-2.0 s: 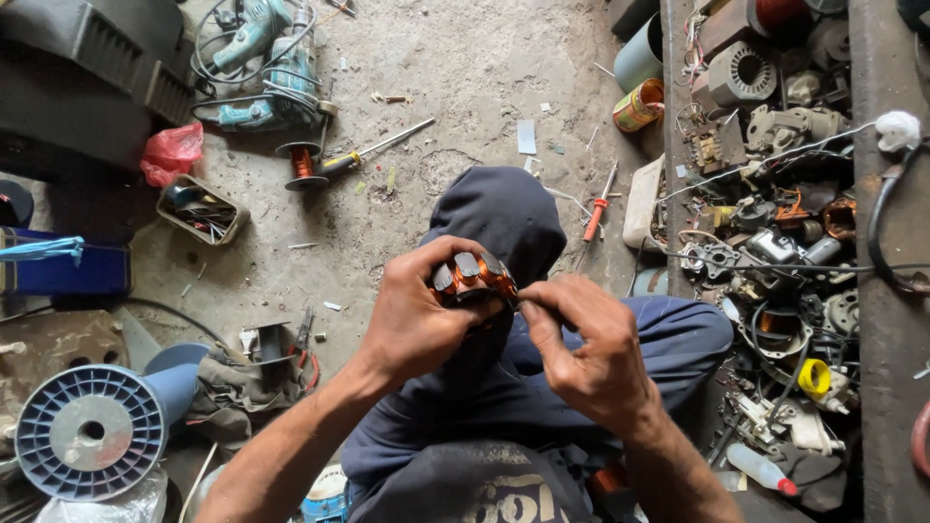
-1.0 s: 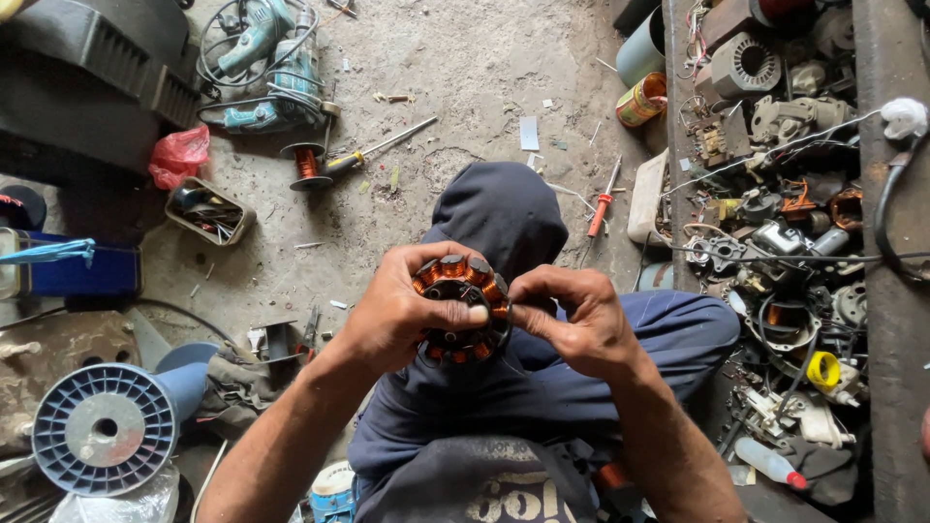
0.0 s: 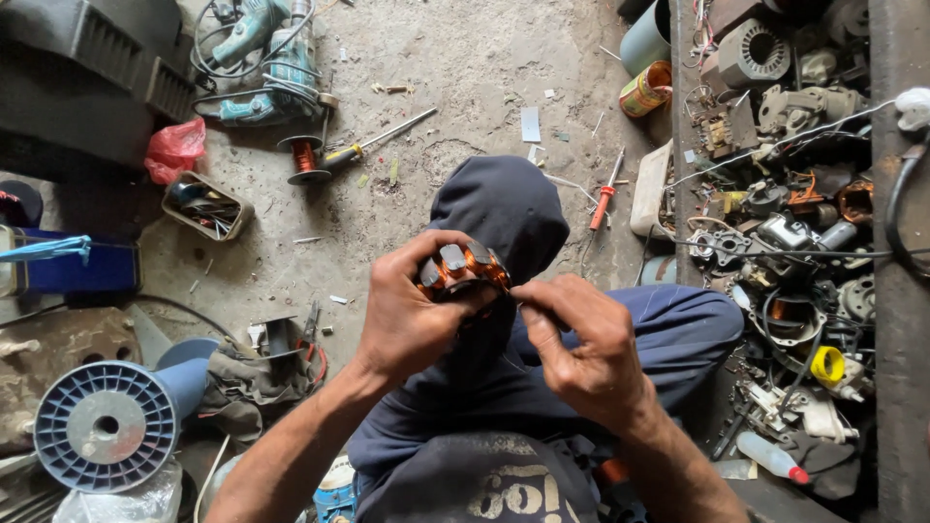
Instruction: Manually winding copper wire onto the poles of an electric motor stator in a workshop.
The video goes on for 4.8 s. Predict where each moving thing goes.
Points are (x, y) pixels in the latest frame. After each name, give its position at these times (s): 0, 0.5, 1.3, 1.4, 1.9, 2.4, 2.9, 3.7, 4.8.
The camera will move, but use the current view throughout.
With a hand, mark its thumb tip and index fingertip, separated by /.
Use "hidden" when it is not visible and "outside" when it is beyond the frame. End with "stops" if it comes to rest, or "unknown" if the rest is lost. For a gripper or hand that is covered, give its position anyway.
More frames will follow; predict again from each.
motor stator with copper coils: (464, 273) (455, 303) (468, 311) (469, 305) (463, 273) (457, 305) (455, 316) (458, 268) (449, 314)
thin copper wire strand: (510, 292) (507, 318) (504, 296) (506, 297) (506, 288) (511, 319) (501, 305) (499, 277) (498, 312)
left hand: (492, 294)/(477, 253) (488, 310)/(480, 262) (494, 339)/(489, 293) (494, 331)/(489, 287) (491, 290)/(475, 250) (487, 313)/(482, 261) (486, 337)/(481, 290) (486, 284)/(472, 246) (472, 326)/(477, 279)
right hand: (521, 297)/(508, 294) (514, 321)/(509, 308) (513, 286)/(509, 298) (512, 288)/(511, 296) (518, 296)/(503, 288) (520, 323)/(514, 313) (496, 304)/(490, 308) (513, 287)/(499, 283) (488, 314)/(488, 316)

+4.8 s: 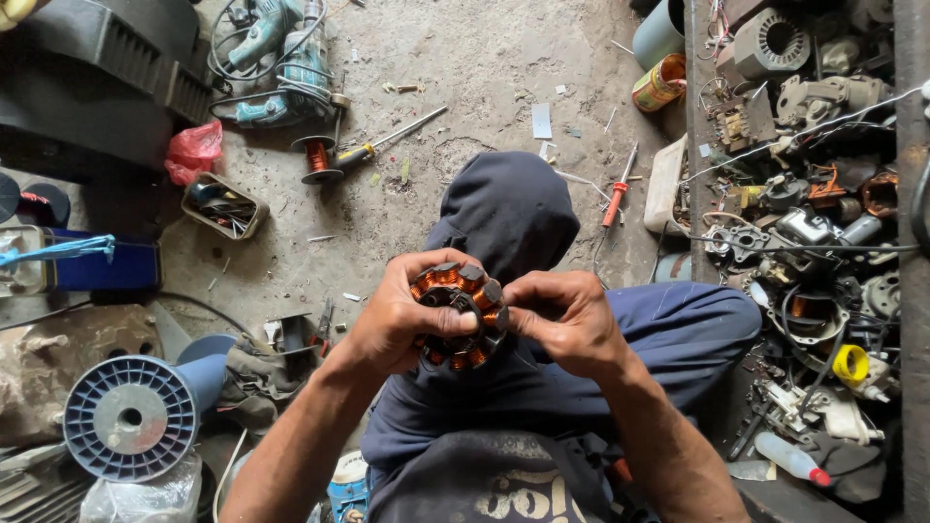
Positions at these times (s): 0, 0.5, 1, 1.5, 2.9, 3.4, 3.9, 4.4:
motor stator with copper coils: (458, 312) (470, 312) (458, 265) (452, 301) (464, 265) (446, 233) (440, 244) (443, 279)
thin copper wire strand: (507, 311) (505, 294) (499, 277) (505, 325) (504, 261) (489, 248) (485, 256) (490, 297)
left hand: (480, 326)/(486, 277) (495, 345)/(486, 301) (490, 283)/(472, 246) (478, 322)/(471, 267) (490, 263)/(470, 224) (488, 247)/(460, 211) (478, 241)/(452, 216) (439, 284)/(458, 254)
right hand: (497, 312)/(497, 315) (505, 285)/(505, 293) (519, 291)/(500, 285) (509, 321)/(510, 308) (520, 278)/(506, 262) (512, 260)/(493, 256) (500, 265)/(481, 258) (504, 296)/(500, 303)

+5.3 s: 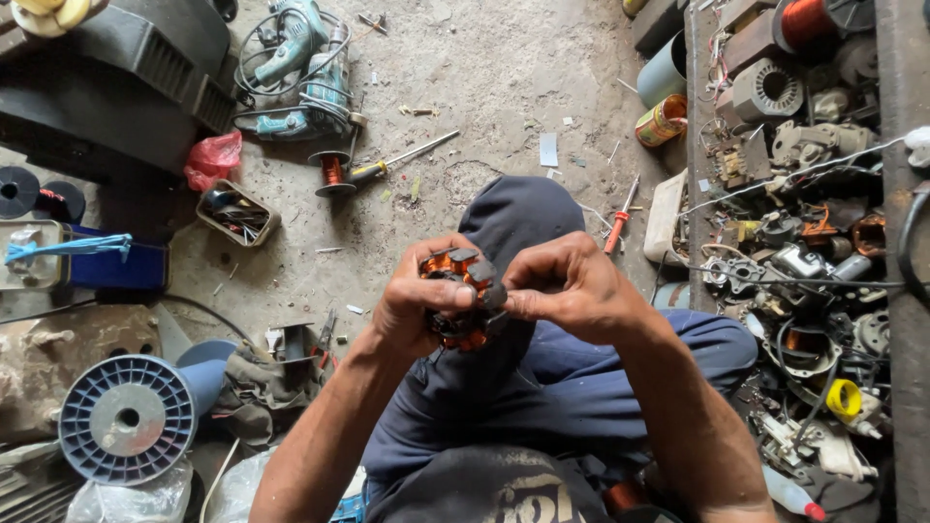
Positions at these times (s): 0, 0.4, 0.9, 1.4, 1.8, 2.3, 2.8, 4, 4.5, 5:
motor stator with copper coils: (461, 296) (480, 314) (413, 314) (298, 255) (385, 257) (404, 253) (426, 252) (454, 327) (472, 319) (466, 251)
thin copper wire strand: (501, 309) (519, 299) (507, 291) (508, 196) (549, 213) (558, 231) (541, 232) (512, 327) (508, 295) (508, 258)
small spool of copper wire: hidden hidden hidden (591, 212) (618, 252) (583, 287) (581, 305) hidden hidden hidden
left hand: (474, 296)/(482, 269) (491, 319)/(504, 286) (386, 316)/(435, 263) (270, 262)/(296, 185) (372, 255)/(389, 217) (397, 239)/(410, 211) (437, 258)/(425, 203) (467, 344)/(479, 295) (498, 341)/(489, 284) (498, 266)/(475, 213)
right hand: (500, 307)/(512, 312) (519, 301)/(526, 302) (577, 277)/(577, 273) (697, 171)/(690, 176) (929, 147)/(922, 170) outside (770, 282)/(814, 236) (498, 334)/(503, 338) (517, 285)/(512, 291) (515, 270)/(505, 266)

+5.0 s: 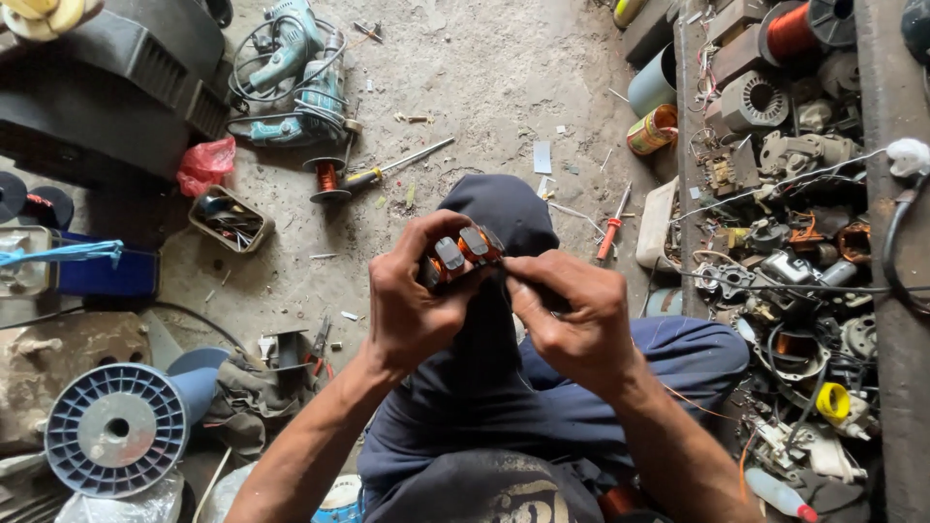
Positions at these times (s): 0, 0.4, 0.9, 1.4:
motor stator with copper coils: (461, 257) (460, 249) (442, 254) (422, 257)
thin copper wire strand: (503, 264) (500, 254) (483, 257) (471, 263)
left hand: (492, 272)/(469, 219) (487, 262)/(464, 220) (475, 259)/(449, 212) (438, 256)/(426, 228)
right hand: (510, 276)/(499, 272) (511, 267)/(495, 260) (494, 262)/(482, 259) (492, 281)/(484, 261)

